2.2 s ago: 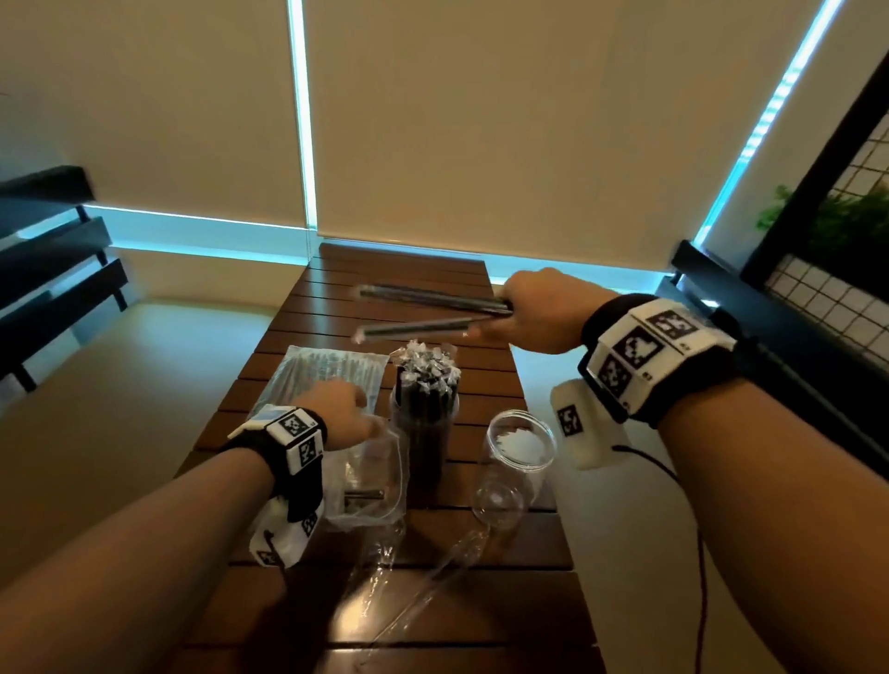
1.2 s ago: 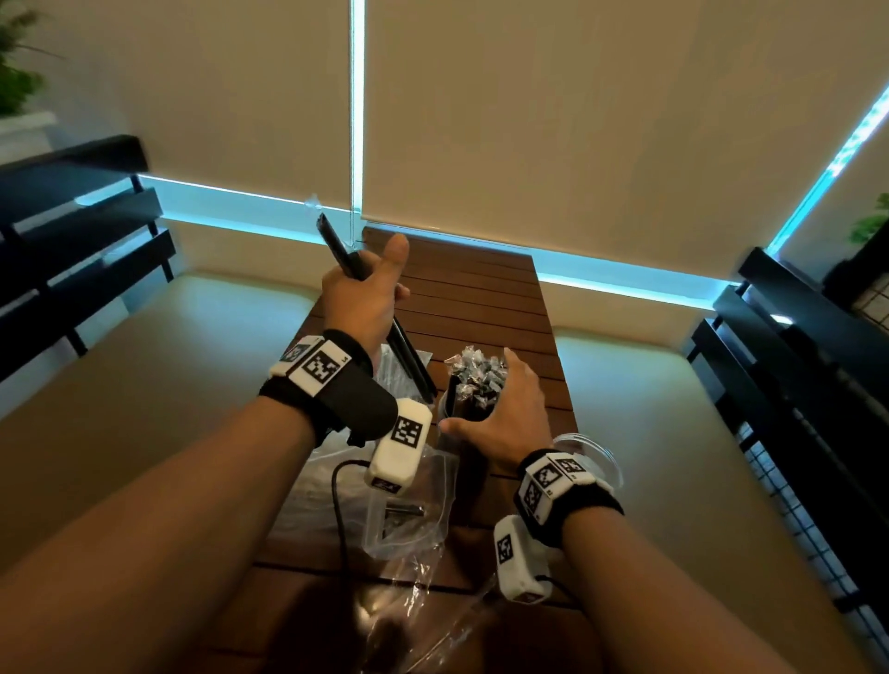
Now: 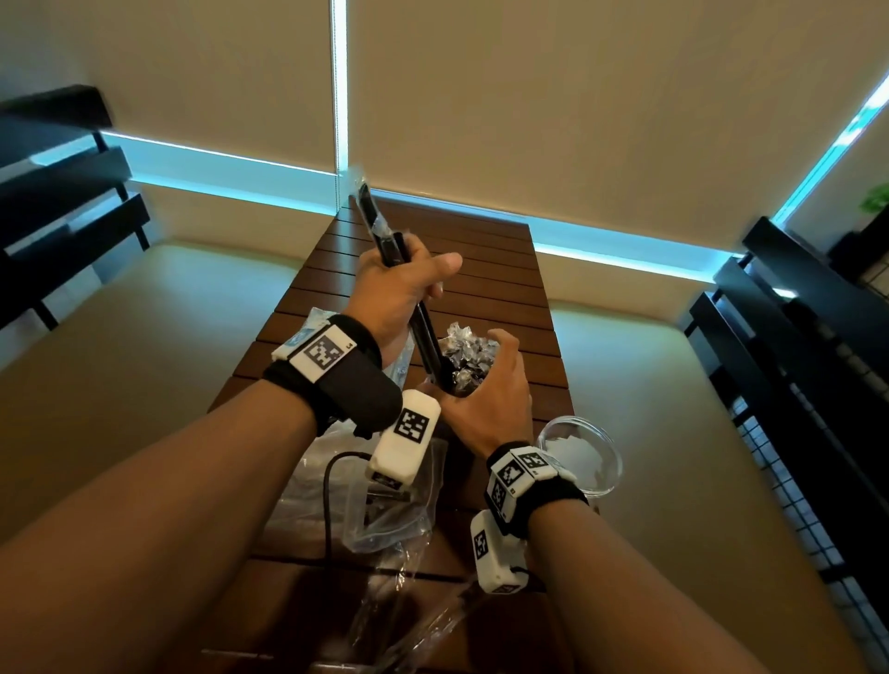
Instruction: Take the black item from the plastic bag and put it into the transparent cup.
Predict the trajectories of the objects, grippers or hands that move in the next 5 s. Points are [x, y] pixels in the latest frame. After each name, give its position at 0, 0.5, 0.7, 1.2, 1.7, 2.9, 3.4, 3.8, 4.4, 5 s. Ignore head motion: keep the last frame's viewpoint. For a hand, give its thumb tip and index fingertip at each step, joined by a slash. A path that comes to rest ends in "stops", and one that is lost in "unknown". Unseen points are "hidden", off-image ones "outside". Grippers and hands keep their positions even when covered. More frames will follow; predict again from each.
bunch of wrapped black straws: [408, 289] [448, 294] [456, 298] [460, 317] hidden hidden hidden hidden hidden hidden
bunch of wrapped black straws: hidden hidden hidden hidden hidden hidden hidden hidden [384, 460] [395, 314]
clear plastic zip bag: [358, 497] [358, 497] [358, 497] [358, 497] [358, 497] [358, 497] [341, 496] [313, 512] [342, 484] [356, 513]
left hand: [455, 263]/[423, 276] [498, 292]/[463, 307] [503, 308]/[469, 320] [500, 328]/[478, 318] [470, 337]/[484, 307] [430, 491]/[418, 394] [361, 434]/[364, 432] [346, 445]/[356, 441] [343, 408]/[368, 391] [449, 336]/[441, 339]
right hand: [421, 382]/[485, 333] [424, 377]/[485, 330] [433, 380]/[478, 340] [432, 389]/[481, 342] [427, 392]/[483, 341] [452, 382]/[496, 309] [364, 501]/[356, 499] [331, 496]/[329, 474] [419, 443]/[433, 450] [403, 394]/[412, 396]

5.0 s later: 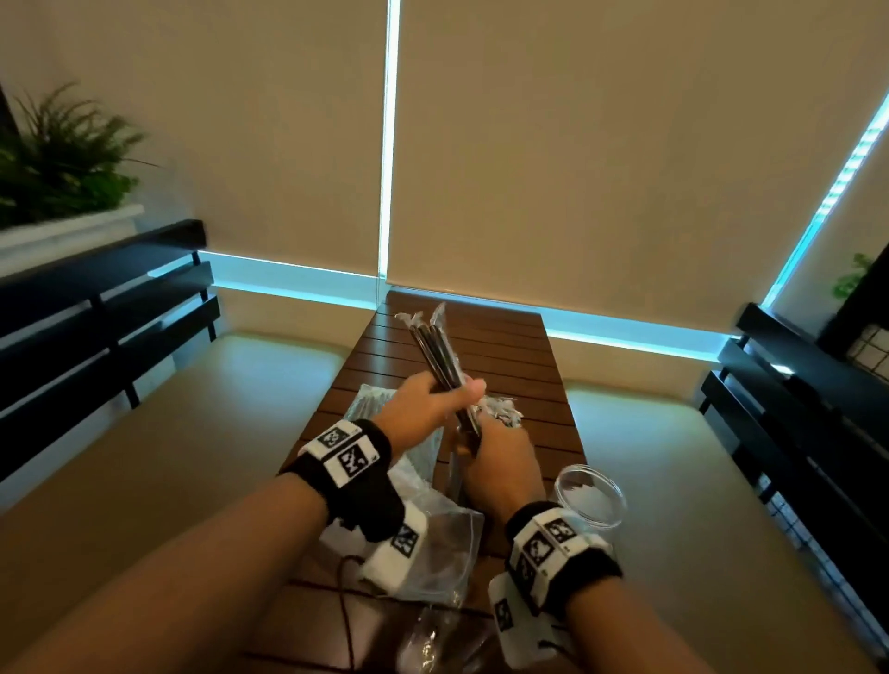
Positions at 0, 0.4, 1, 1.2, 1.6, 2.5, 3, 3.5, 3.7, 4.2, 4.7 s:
bunch of wrapped black straws: [447, 378] [429, 380] [438, 356] [439, 353] [442, 363] [434, 366] [453, 376] [459, 374] [472, 376] hidden hidden
left hand: [486, 388]/[479, 393] [475, 369]/[446, 394] [480, 339]/[451, 356] [477, 332]/[451, 349] [477, 342]/[454, 357] [463, 343]/[445, 362] [485, 371]/[464, 383] [491, 357]/[468, 328] [488, 355]/[496, 337] [502, 406]/[500, 378] [480, 395]/[484, 376]
right hand: [453, 434]/[458, 437] [501, 357]/[496, 334] [467, 430]/[522, 357] [464, 460]/[517, 404] [454, 444]/[497, 409] [449, 444]/[484, 413] [448, 444]/[485, 403] [447, 441]/[489, 408] [449, 441]/[489, 408] [450, 453]/[480, 418] [450, 456]/[482, 424]

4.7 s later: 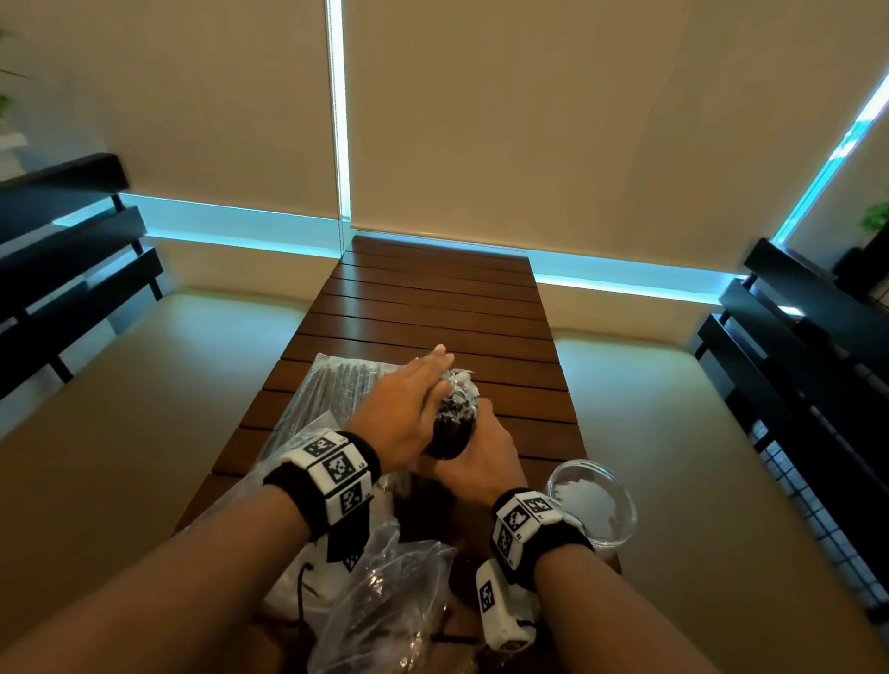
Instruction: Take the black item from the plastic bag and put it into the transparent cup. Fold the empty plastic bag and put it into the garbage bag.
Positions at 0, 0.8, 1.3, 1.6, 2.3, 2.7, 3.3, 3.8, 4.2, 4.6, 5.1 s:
clear plastic zip bag: [354, 584] [354, 584] [354, 584] [354, 584] [354, 584] [321, 562] [328, 514] [365, 577] outside [393, 656] [370, 626]
left hand: [448, 381]/[454, 352] [481, 391]/[471, 353] [475, 359]/[461, 388] [471, 377]/[467, 379] [426, 313]/[419, 300] [273, 475]/[249, 474] [223, 464]/[231, 481] [211, 516]/[217, 535] outside/[373, 622] [337, 666]/[365, 585] [301, 531]/[298, 514]
right hand: [411, 460]/[453, 412] [409, 457]/[449, 389] [408, 455]/[443, 408] [412, 452]/[446, 404] [420, 451]/[489, 390] [365, 547]/[426, 519] [398, 517]/[412, 563] [498, 535]/[489, 568] outside/[482, 607] [455, 658]/[466, 591] [394, 564]/[407, 535]

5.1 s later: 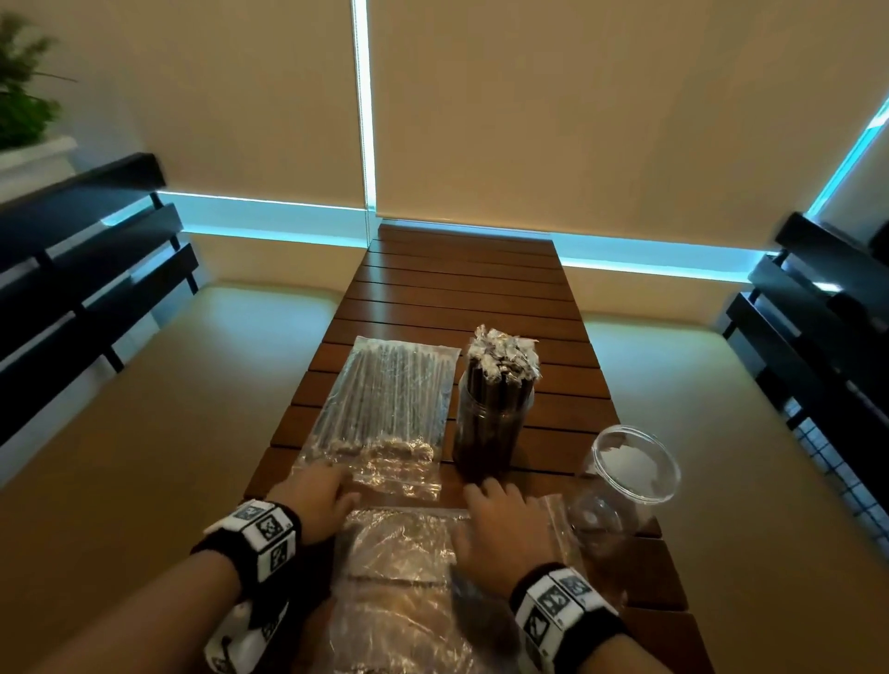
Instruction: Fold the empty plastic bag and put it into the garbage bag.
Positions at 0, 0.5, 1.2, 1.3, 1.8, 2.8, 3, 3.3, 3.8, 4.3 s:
clear plastic bag of wrapped straws: [383, 414] [378, 398] [358, 334] [363, 346] [416, 448] [408, 473] [404, 465] [410, 474] [417, 466] [430, 466]
left hand: [360, 494]/[355, 481] [335, 483]/[323, 479] [356, 336]/[340, 343] [395, 353]/[368, 337] [422, 397]/[402, 420] [405, 424]/[412, 427] [410, 423]/[406, 420] [408, 418]/[413, 422] [424, 421]/[420, 414] [420, 391]/[432, 402]
right hand: [452, 520]/[460, 497] [376, 474]/[375, 459] [398, 273]/[387, 294] [411, 265]/[400, 298] [425, 417]/[408, 424] [413, 447]/[419, 439] [420, 454]/[423, 417] [413, 446]/[426, 416] [429, 433]/[415, 431] [424, 425]/[430, 433]

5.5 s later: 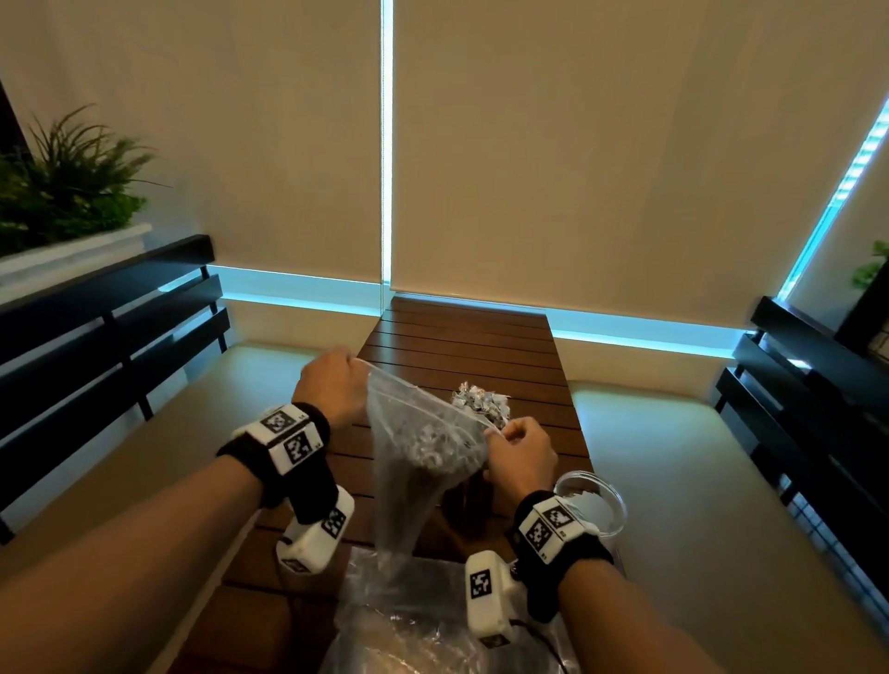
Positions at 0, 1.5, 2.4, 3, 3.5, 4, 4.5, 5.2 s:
clear plastic bag of wrapped straws: [420, 452] [398, 509] [360, 541] [384, 529] [383, 506] [345, 486] stops
bunch of wrapped black straws: hidden hidden hidden hidden [484, 467] [467, 370] [462, 414] [531, 397]
left hand: [357, 360]/[355, 380] [389, 413]/[385, 430] [384, 467]/[377, 476] [396, 444]/[387, 455] [420, 451]/[413, 461] [494, 384]/[498, 383] [483, 412]/[468, 432] [495, 467]/[478, 436]
right hand: [489, 434]/[497, 440] [459, 466]/[472, 473] unknown

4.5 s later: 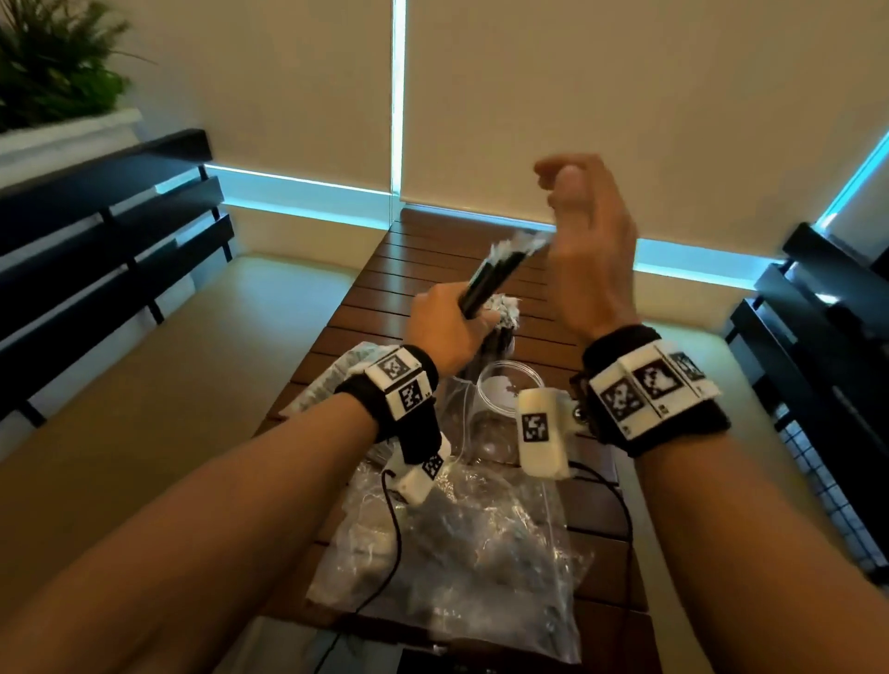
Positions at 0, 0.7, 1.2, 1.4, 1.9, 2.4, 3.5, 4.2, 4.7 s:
clear plastic bag of wrapped straws: [340, 382] [340, 382] [340, 382] [340, 382] [390, 408] [364, 412] [395, 393] [351, 365] [351, 365]
bunch of wrapped black straws: [475, 299] [549, 287] [533, 379] [525, 377] stops
bunch of wrapped black straws: hidden hidden hidden hidden hidden hidden [479, 364] [457, 253] [503, 296]
left hand: [496, 306]/[480, 323] [504, 366]/[487, 336] [506, 396]/[483, 398] [496, 406]/[493, 353] [408, 361]/[411, 356] [400, 367]/[408, 366] [410, 350]/[398, 353] [506, 254]/[489, 278] [489, 320]/[485, 324]
right hand: [556, 181]/[528, 187] [574, 203]/[569, 246] [520, 353]/[535, 372] [506, 345]/[545, 342] [431, 378]/[435, 390] [386, 430]/[392, 401] [527, 375]/[537, 378] [460, 351]/[475, 299] [627, 176]/[589, 180]

